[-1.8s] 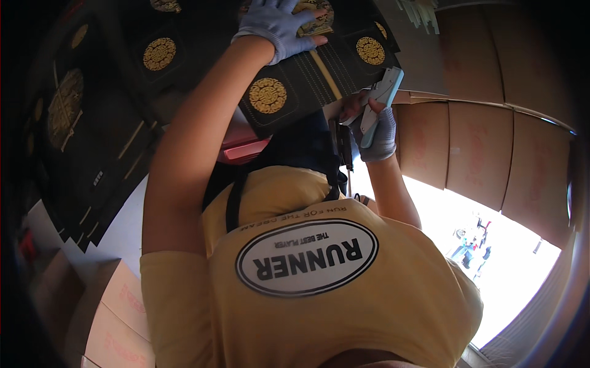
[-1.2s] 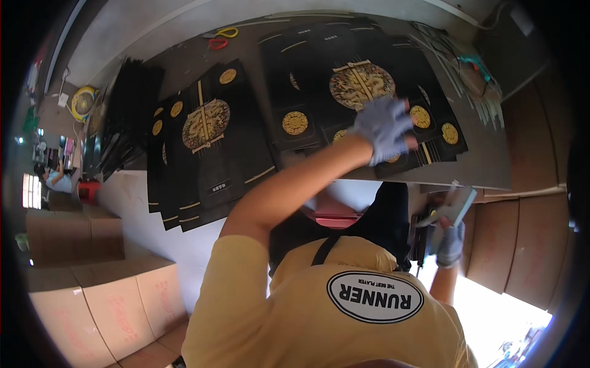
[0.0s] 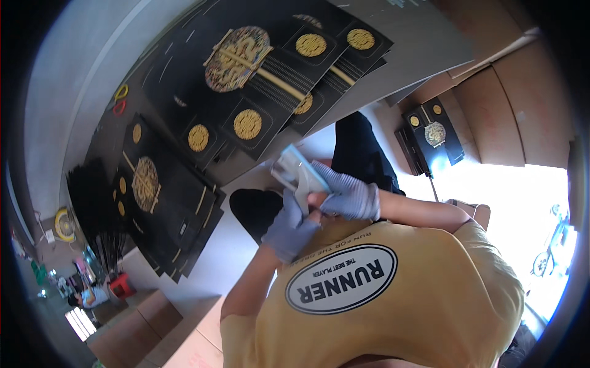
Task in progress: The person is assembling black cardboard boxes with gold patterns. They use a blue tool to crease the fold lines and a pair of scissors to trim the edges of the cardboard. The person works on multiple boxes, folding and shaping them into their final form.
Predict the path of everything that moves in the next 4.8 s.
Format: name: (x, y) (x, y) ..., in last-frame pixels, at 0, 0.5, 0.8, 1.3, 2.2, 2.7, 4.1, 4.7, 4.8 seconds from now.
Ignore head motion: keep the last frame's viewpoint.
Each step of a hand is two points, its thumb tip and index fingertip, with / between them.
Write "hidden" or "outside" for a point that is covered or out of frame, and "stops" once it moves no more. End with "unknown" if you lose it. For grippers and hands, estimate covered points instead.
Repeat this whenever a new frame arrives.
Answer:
blue and silver plier stapler: (301, 177) (302, 180) (303, 164) (315, 192) (321, 169) (224, 237) (191, 308) (211, 328) (213, 327)
red and yellow scissors: (120, 99) (120, 99) (120, 99) (120, 99) (120, 99) (120, 99) (145, 302) (178, 334) (181, 337)
left hand: (319, 212)/(308, 186) (327, 223)/(318, 189) (325, 199)/(317, 181) (282, 217)/(287, 221) (261, 255)/(285, 242) (212, 248)/(232, 207) (173, 317)/(171, 298) (193, 341)/(191, 321) (195, 340)/(193, 320)
right hand: (310, 203)/(300, 176) (318, 222)/(298, 169) (317, 188)/(313, 148) (348, 199)/(324, 166) (373, 113)/(349, 94) (218, 232)/(208, 222) (120, 291)/(158, 288) (158, 330)/(187, 329) (168, 333)/(191, 334)

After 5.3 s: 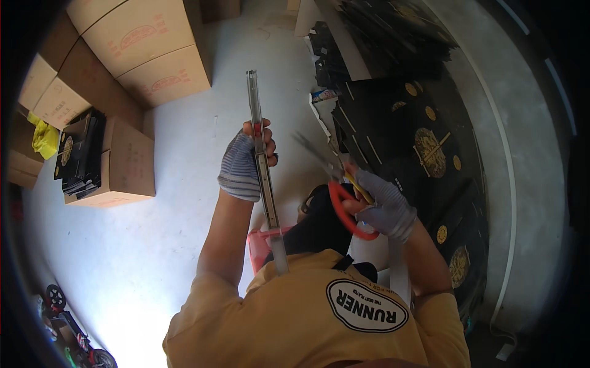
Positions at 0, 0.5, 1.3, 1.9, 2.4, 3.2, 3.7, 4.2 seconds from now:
blue and silver plier stapler: (262, 164) (287, 147) (303, 151) (293, 152) (281, 160) (292, 145) (300, 150) (295, 158)
red and yellow scissors: (341, 182) (388, 161) (364, 139) (336, 148) (342, 155) (405, 160) (409, 163) (407, 140)
left hand: (242, 123)/(265, 123) (271, 113)/(292, 115) (289, 119)/(304, 121) (275, 119)/(293, 122) (263, 124)/(280, 125) (284, 151)/(284, 133) (294, 154)/(291, 141) (281, 160)/(286, 149)
right hand: (346, 210)/(347, 170) (413, 190)/(375, 171) (395, 169)/(351, 156) (364, 173)/(324, 164) (369, 186)/(328, 156) (415, 208)/(410, 148) (424, 215)/(420, 149) (414, 185)/(411, 140)

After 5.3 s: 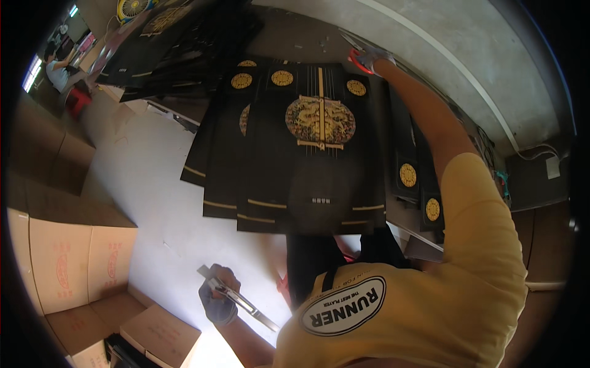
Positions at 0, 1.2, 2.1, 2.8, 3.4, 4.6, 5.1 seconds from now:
blue and silver plier stapler: (235, 296) (261, 286) (237, 319) (224, 332) (257, 277) (371, 282) (404, 277)
left hand: (215, 291)/(225, 283) (245, 289)/(255, 273) (206, 328)/(209, 297) (242, 330)/(230, 296) (213, 291)/(215, 280) (373, 311)/(360, 265) (409, 271)/(390, 266)
right hand: (352, 59)/(359, 53) (313, 121)/(305, 119) (288, 132)/(282, 122) (259, 345)/(242, 338) (329, 303)/(316, 285) (371, 245)/(360, 244) (415, 301)/(392, 285)

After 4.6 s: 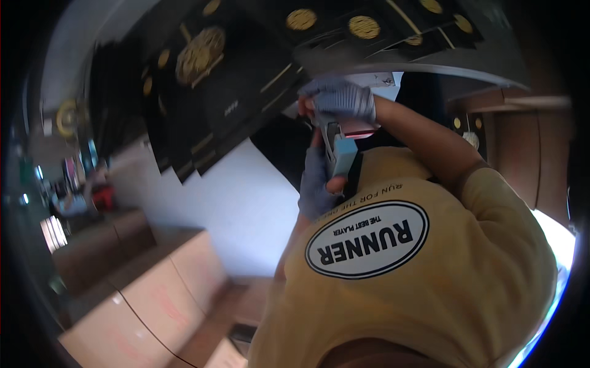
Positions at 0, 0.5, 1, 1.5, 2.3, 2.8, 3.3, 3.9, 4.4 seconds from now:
blue and silver plier stapler: (337, 149) (384, 124) (447, 113) (480, 109) (452, 77) (468, 86) (406, 103) (449, 107) (513, 43)
black cardboard sheet with gold patterns: (355, 11) (355, 11) outside (358, 8) (365, 10) (373, 10) (390, 28) (387, 9) (407, 5)
left hand: (339, 185)/(323, 137) (384, 114)/(374, 120) outside (394, 23)/outside (399, 27)/(401, 5) (410, 25)/(402, 2) (419, 21)/outside (421, 15)/outside (424, 36)/(426, 15)
right hand: (306, 110)/(301, 116) (404, 151)/(370, 140) (452, 142)/(425, 108) (465, 116)/(463, 106) (445, 94)/(452, 103) (464, 93)/(451, 89) (398, 128)/(399, 131) (444, 113)/(431, 102) (502, 44)/(499, 39)

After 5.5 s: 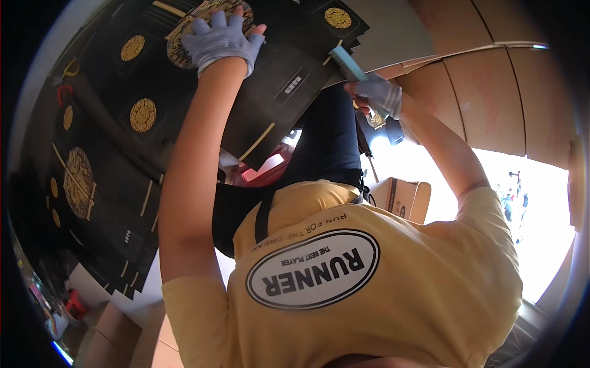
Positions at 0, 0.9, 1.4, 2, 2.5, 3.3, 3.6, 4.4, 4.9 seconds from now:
blue and silver plier stapler: (349, 66) (283, 148) (295, 143) (295, 143) (310, 143) (372, 104) (349, 91) (294, 137) (339, 141)
black cardboard sheet with gold patterns: (210, 37) (248, 59) (110, 122) (85, 148) stops
black cardboard sheet with gold patterns: (138, 92) (138, 92) (138, 92) (138, 92) (142, 43) (226, 41) (228, 40) (241, 51) (244, 44)
left hand: (261, 28)/(235, 8) (255, 26)/(232, 8) (108, 163)/(99, 143) (218, 139)/(211, 107) (179, 54)/(175, 22) (275, 64)/(279, 30) (277, 65)/(282, 30) (293, 44)/(284, 15) (295, 34)/(277, 10)
right hand: (342, 89)/(350, 96) (283, 175)/(283, 168) (294, 171)/(289, 159) (293, 170)/(287, 156) (304, 172)/(298, 153) (359, 122)/(352, 111) (340, 115)/(340, 109) (294, 164)/(293, 157) (326, 157)/(318, 144)

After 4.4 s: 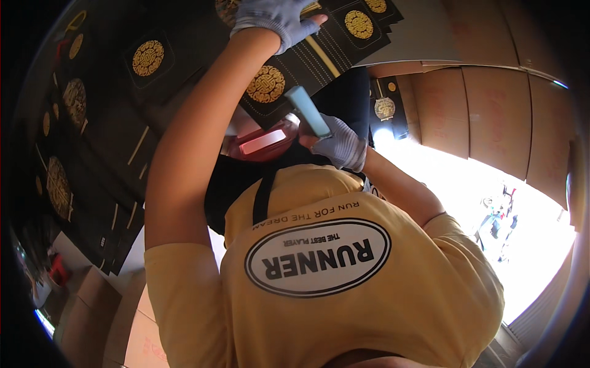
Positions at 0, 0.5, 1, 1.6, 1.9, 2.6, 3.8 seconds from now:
blue and silver plier stapler: (307, 113) (355, 127) (456, 54) (366, 85) (388, 62) (312, 108) outside
black cardboard sheet with gold patterns: (263, 14) (267, 8) (298, 14) outside outside (287, 23) (199, 9)
stack of black and gold cardboard sheets: (58, 188) (58, 188) (58, 188) (58, 188) (58, 188) (58, 188) (66, 177)
left hand: (323, 15)/outside (326, 6)/outside (313, 33)/(326, 3) outside outside outside (68, 215)/(68, 231)
right hand: (301, 142)/(300, 134) (338, 140)/(329, 126) (438, 48)/(428, 38) (348, 106)/(349, 104) (369, 81)/(373, 90) (302, 133)/(305, 137) (291, 29)/outside

